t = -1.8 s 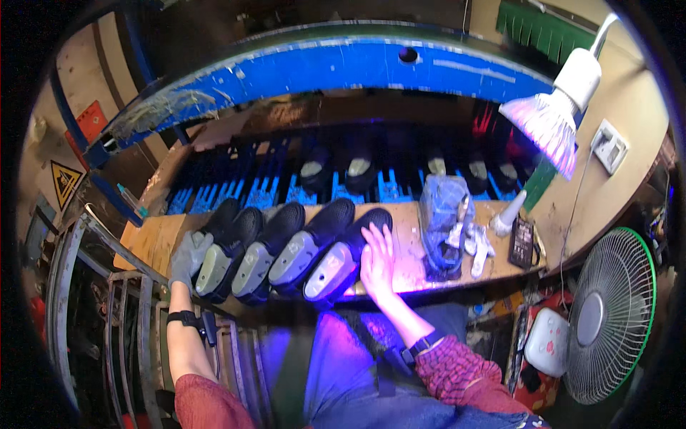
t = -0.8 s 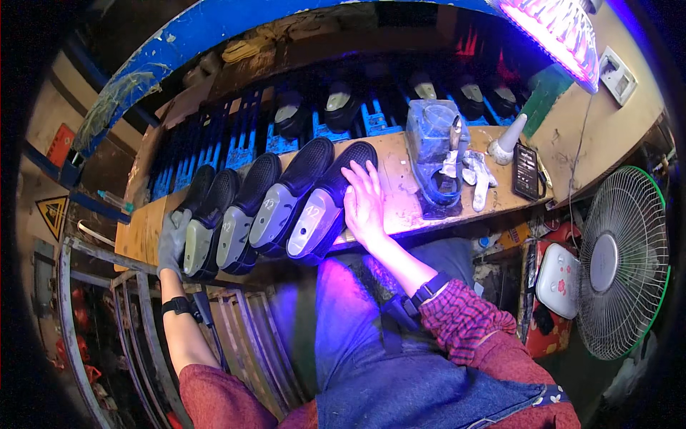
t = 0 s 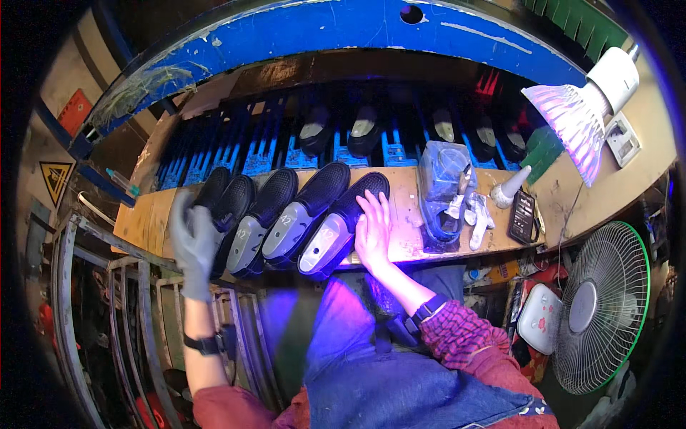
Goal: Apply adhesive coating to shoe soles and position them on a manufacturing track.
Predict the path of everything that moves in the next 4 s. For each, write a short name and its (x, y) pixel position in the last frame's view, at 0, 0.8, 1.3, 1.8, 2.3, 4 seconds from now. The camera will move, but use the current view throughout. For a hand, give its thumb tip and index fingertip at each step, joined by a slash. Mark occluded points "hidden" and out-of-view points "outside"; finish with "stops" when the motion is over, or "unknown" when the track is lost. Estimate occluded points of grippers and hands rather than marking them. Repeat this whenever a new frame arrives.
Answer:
black slip-on shoe on gray last: (341, 225) (354, 179) (308, 204) (301, 233) (362, 268) (360, 282)
glue brush with taped handle: (459, 196) (459, 196) (457, 193) (461, 200) (479, 218) (408, 240)
left hand: (203, 212)/(190, 197) (362, 216)/(332, 177) (339, 251)/(340, 237) (322, 254)/(318, 235) (348, 251)/(349, 238) (359, 285)/(360, 264)
right hand: (361, 217)/(360, 198) (353, 187)/(377, 140) (461, 190)/(472, 189) (460, 197)/(470, 200) (469, 217)/(476, 211) (401, 233)/(406, 236)

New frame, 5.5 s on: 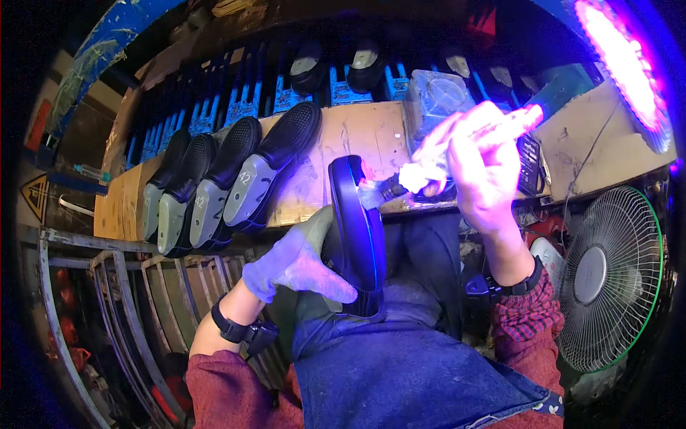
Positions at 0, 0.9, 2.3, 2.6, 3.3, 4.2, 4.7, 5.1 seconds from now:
black slip-on shoe on gray last: (355, 236) (346, 231) (344, 209) (343, 213) (324, 221) (320, 232) (324, 206) (295, 154)
glue brush with taped handle: (445, 159) (407, 130) (378, 129) (392, 174) (372, 236) (405, 170) (432, 209) (466, 161)
left hand: (352, 294)/(362, 215) (336, 253)/(347, 227) (330, 225)/(344, 220) (326, 223)/(346, 219) (372, 243)/(378, 211) (343, 221)/(341, 183) (349, 219)/(335, 174) (275, 121)/(320, 114)
right hand: (442, 140)/(450, 138) (408, 111)/(409, 114) (372, 112)/(381, 119) (382, 162)/(392, 165) (353, 275)/(364, 245) (385, 194)/(382, 167) (427, 229)/(413, 209) (473, 170)/(479, 153)

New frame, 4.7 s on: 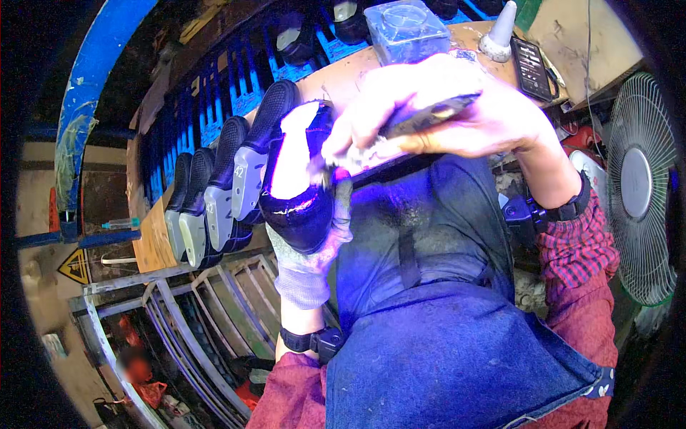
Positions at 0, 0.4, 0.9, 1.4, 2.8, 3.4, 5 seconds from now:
black slip-on shoe on gray last: (299, 177) (160, 157) (208, 56) (213, 79) stops
black slip-on shoe on gray last: (257, 150) (257, 150) (257, 150) (262, 136) (323, 216) (326, 218) (322, 214)
glue brush with taped handle: (388, 139) (440, 78) (459, 81) (455, 76) (337, 122) (333, 130) (344, 98)
left hand: (344, 182)/(311, 142) (226, 116)/(264, 92) (253, 57)/(225, 46) (291, 151)/(249, 120) (341, 246)/(318, 206) (348, 245)/(319, 208) (352, 267)/(326, 189)
right hand: (390, 164)/(365, 146) (453, 86)/(451, 64) (467, 84)/(471, 66) (448, 76)/(448, 73) (326, 115)/(334, 114) (321, 126)/(329, 123) (322, 85)/(333, 74)

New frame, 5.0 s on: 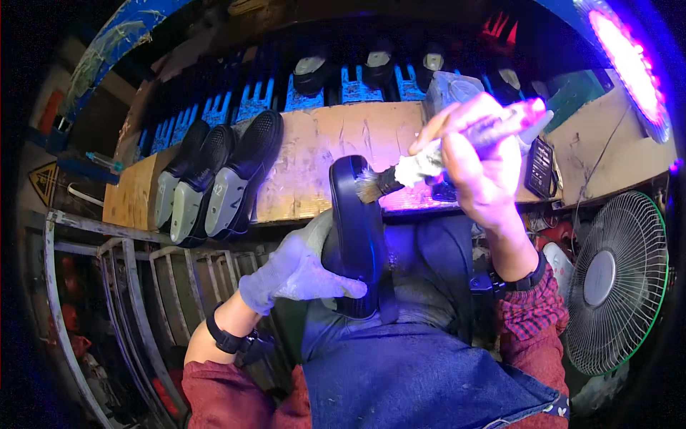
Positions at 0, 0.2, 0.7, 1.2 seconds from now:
black slip-on shoe on gray last: (355, 236) (351, 233) (354, 233) (353, 218)
glue brush with taped handle: (445, 156) (440, 176) (456, 185) (497, 176)
left hand: (360, 292)/(352, 214) (356, 276)/(363, 217) (322, 200)/(349, 204) (323, 220)/(356, 217)
right hand: (434, 138)/(443, 132) (427, 175)/(439, 160) (456, 172)/(459, 174) (487, 169)/(489, 173)

